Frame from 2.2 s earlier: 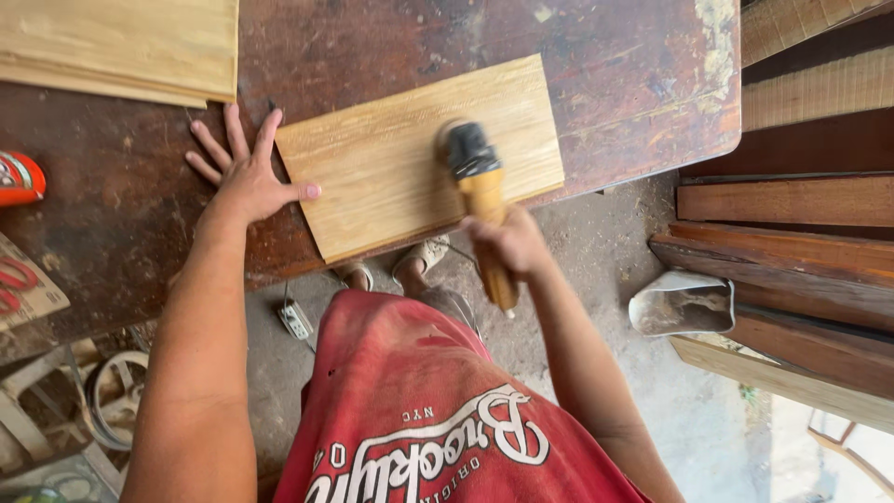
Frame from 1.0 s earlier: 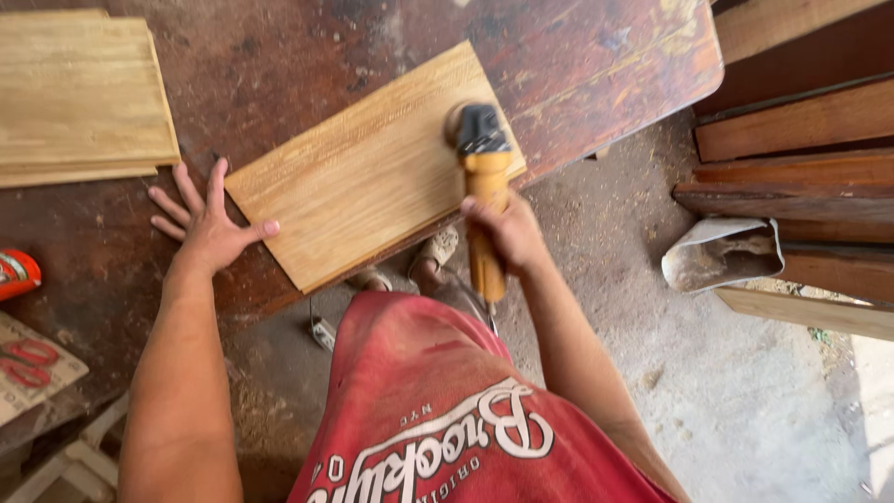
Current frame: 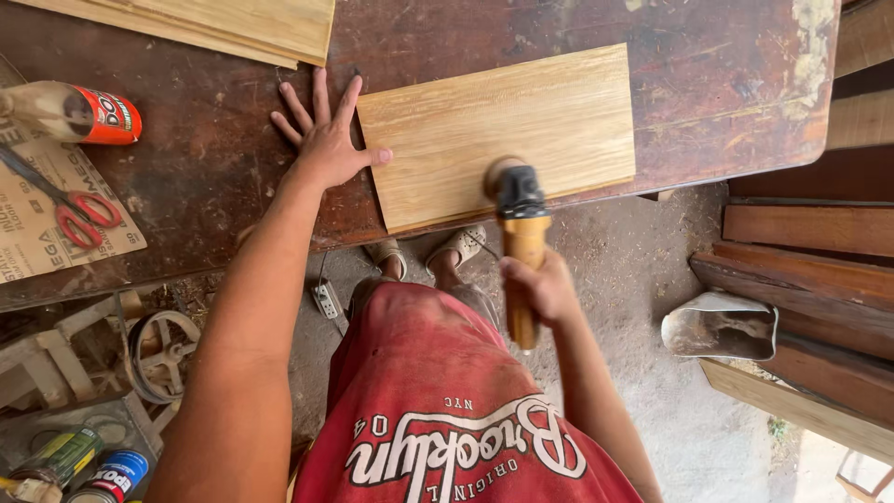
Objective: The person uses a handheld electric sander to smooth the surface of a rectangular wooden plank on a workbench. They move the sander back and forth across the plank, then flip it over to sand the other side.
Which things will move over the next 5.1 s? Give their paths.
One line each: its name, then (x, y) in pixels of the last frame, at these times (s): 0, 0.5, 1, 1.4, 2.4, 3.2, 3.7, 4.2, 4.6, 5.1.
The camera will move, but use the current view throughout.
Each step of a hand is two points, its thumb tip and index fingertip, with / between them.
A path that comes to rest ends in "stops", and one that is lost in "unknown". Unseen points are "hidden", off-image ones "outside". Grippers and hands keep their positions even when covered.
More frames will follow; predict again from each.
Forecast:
yellow and black electric sander: (522, 240) (573, 248) (556, 262) (458, 258) (474, 192) (528, 208) (446, 192) (567, 167) (478, 166) (485, 164)
rectangular light wooden plank: (500, 138) (490, 141) (475, 165) (465, 175) (476, 168) (480, 178) (476, 178) (470, 167) stops
left hand: (390, 159)/(358, 78) (442, 135)/(409, 75) (403, 189)/(359, 127) (340, 254)/(298, 197) (409, 258)/(411, 210) (409, 255)/(396, 218) (408, 258)/(395, 222) (407, 250)/(392, 214) stops
right hand: (508, 261)/(514, 257) (554, 272)/(558, 267) (539, 295)/(545, 284) (455, 292)/(462, 277) (459, 206)/(469, 206) (515, 226)/(518, 220) (435, 216)/(449, 209) (554, 180)/(552, 183) (467, 182)/(472, 183) (469, 179)/(477, 181)

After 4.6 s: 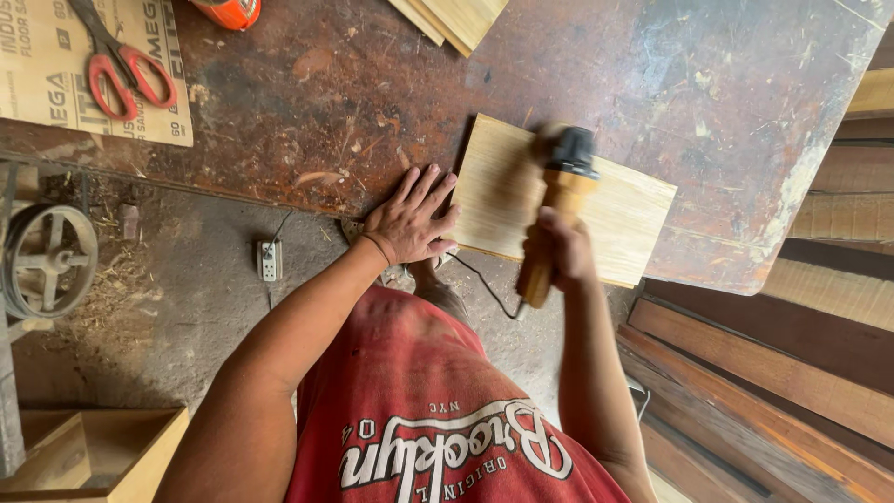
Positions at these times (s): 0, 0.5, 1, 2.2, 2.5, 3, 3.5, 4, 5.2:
yellow and black electric sander: (560, 204) (568, 205) (656, 259) (620, 240) (523, 230) (570, 234) (569, 230) (675, 263) (655, 250)
rectangular light wooden plank: (562, 200) (566, 200) (574, 204) (560, 195) (579, 198) (580, 203) (594, 211) (595, 214) (619, 211)
left hand: (453, 245)/(457, 207) (456, 244)/(457, 205) (457, 242)/(459, 205) (457, 230)/(452, 195) (467, 228)/(446, 186) (465, 230)/(438, 155) (510, 222)/(513, 152) (530, 215)/(544, 145) (534, 210)/(542, 140)
right hand: (546, 214)/(543, 215) (551, 213)/(550, 216) (644, 259)/(631, 258) (604, 244)/(593, 244) (510, 247)/(511, 246) (556, 237)/(552, 243) (556, 235)/(554, 242) (658, 261)/(651, 262) (649, 256)/(641, 249)

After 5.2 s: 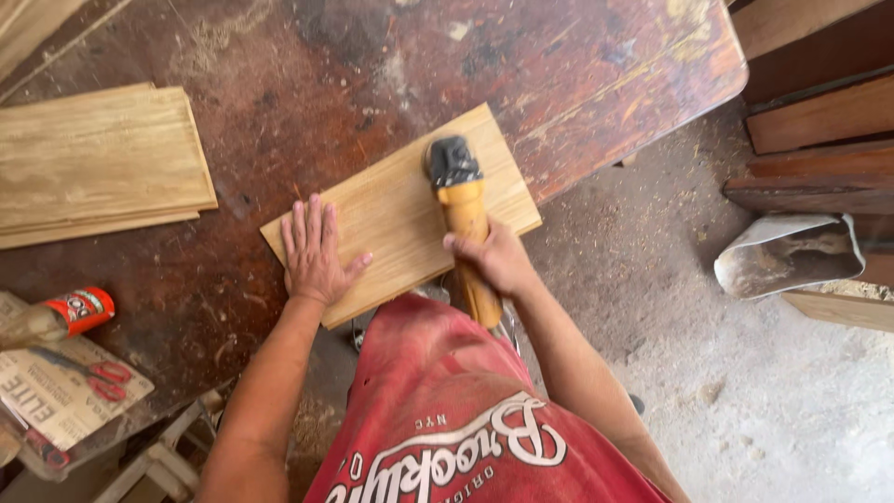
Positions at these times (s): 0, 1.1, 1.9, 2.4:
yellow and black electric sander: (465, 218) (317, 295) (464, 209) (437, 236)
rectangular light wooden plank: (405, 214) (358, 243) (342, 237) (361, 233)
left hand: (369, 254)/(326, 202) (245, 273)/(213, 224) (268, 295)/(233, 235) (278, 296)/(240, 235)
right hand: (451, 235)/(461, 222) (306, 317)/(322, 310) (444, 220)/(453, 224) (420, 253)/(431, 250)

